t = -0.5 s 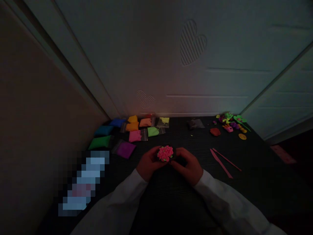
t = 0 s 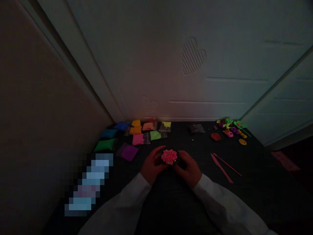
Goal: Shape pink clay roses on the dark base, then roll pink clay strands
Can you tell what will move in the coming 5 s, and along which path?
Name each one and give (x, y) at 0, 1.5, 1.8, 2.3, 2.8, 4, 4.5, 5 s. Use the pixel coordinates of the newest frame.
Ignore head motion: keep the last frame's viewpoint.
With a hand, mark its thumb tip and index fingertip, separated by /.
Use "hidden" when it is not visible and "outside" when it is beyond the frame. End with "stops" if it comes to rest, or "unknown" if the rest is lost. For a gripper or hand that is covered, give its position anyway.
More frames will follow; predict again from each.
pink clay roses on dark base: (169, 157) (177, 152) (188, 143) (188, 144) (185, 143) (186, 146) stops
left hand: (170, 166)/(164, 147) (173, 167)/(173, 158) (156, 155)/(158, 147) (167, 164)/(168, 160) (163, 157)/(164, 157) (153, 151)/(154, 152) (157, 144)/(158, 146) (156, 144)/(158, 146)
right hand: (174, 166)/(171, 158) (175, 163)/(173, 155) (185, 151)/(185, 148) (190, 151)/(190, 148) (189, 147)/(190, 139) (173, 174)/(174, 168) (170, 172)/(170, 167) (165, 201)/(162, 173)

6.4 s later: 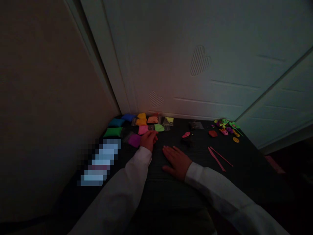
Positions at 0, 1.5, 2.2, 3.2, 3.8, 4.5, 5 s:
bag of pink clay: (144, 129) (144, 129) (144, 129) (163, 157) (170, 139) (167, 142) (170, 141)
left hand: (157, 132)/(158, 134) (158, 132)/(160, 134) (155, 132)/(156, 132) (169, 147)/(169, 148) (175, 150)/(174, 147) (172, 149)/(172, 153) (166, 141)/(164, 132)
right hand: (163, 175)/(161, 154) (164, 187)/(160, 166) (165, 169)/(162, 164) (175, 148)/(171, 146) (176, 150)/(174, 149) (176, 146)/(177, 148) (182, 144)/(177, 141)

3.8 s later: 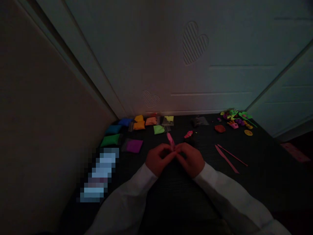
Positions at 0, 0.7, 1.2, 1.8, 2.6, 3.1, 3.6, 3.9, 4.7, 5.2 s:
bag of pink clay: (171, 141) (166, 146) (170, 144) (170, 148) (169, 150) (170, 154) (170, 152) (170, 154) (171, 160) (170, 156)
left hand: (175, 154)/(174, 151) (171, 155)/(172, 159) (164, 146)/(161, 136) (167, 149)/(169, 139) (171, 161)/(170, 143) (171, 164)/(172, 151) (171, 161)/(168, 147) (172, 162)/(168, 152) (171, 167)/(171, 155) (170, 163)/(168, 151)
right hand: (176, 154)/(174, 154) (175, 151)/(178, 153) (183, 147)/(176, 144) (178, 151)/(174, 142) (177, 154)/(173, 146) (176, 156)/(172, 149) (176, 157)/(172, 148) (175, 158)/(170, 152) (176, 166)/(174, 165) (174, 164)/(172, 163)

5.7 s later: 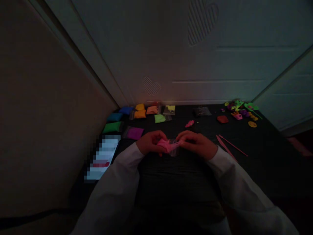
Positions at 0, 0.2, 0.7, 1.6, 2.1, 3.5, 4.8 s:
bag of pink clay: (168, 146) (163, 140) (166, 142) (151, 126) (149, 124) (154, 128) (153, 129)
small lump of pink clay: (180, 142) (196, 130) (180, 141) (179, 137) (184, 137) hidden (164, 163)
left hand: (165, 152)/(166, 141) (162, 146)/(161, 136) (165, 148)/(164, 137) (152, 128)/(149, 123) (149, 124)/(147, 121) (159, 130)/(155, 124) (171, 140)/(170, 138)
right hand: (182, 145)/(179, 145) (197, 127)/(194, 129) (175, 146)/(172, 140) (186, 141)/(178, 134) (181, 138)/(185, 149) (160, 169)/(161, 164) (173, 142)/(172, 139)

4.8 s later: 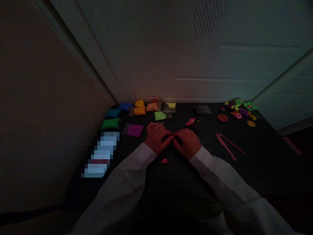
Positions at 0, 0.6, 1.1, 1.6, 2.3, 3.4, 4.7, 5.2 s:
bag of pink clay: (154, 126) (154, 126) (158, 128) (169, 134) (167, 135) (168, 132) (165, 136) (162, 132)
left hand: (172, 138)/(171, 136) (176, 146)/(175, 144) (155, 132)/(159, 122) (166, 136)/(170, 131) (166, 135)/(167, 130) (170, 139)/(170, 128) (164, 138)/(165, 132) (162, 133)/(163, 130)
right hand: (174, 140)/(173, 137) (184, 131)/(182, 129) (177, 137)/(176, 135) (176, 137)/(173, 131) (177, 139)/(172, 131) (176, 137)/(173, 131) (194, 125)/(191, 129) (181, 134)/(181, 131)

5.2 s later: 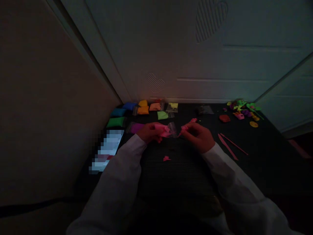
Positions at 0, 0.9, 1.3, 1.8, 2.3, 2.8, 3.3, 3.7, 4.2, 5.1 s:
bag of pink clay: (164, 131) (167, 137) (166, 136) (155, 124) (158, 125) (160, 125) (169, 132) (171, 134) (173, 135) (170, 134)
left hand: (164, 132)/(166, 128) (167, 138)/(169, 134) (165, 136)/(166, 133) (155, 123)/(158, 121) (157, 124)/(159, 122) (163, 130)/(163, 123) (169, 130)/(170, 132) (172, 135)/(173, 132) (174, 134)/(176, 133) (171, 134)/(172, 126)
right hand: (183, 133)/(182, 130) (175, 145)/(178, 144) (183, 135)/(182, 134) (167, 159)/(166, 159) (166, 166)/(169, 161) (182, 131)/(182, 125) (180, 130)/(177, 132) (181, 131)/(178, 127) (183, 130)/(181, 127) (178, 134)/(175, 134)

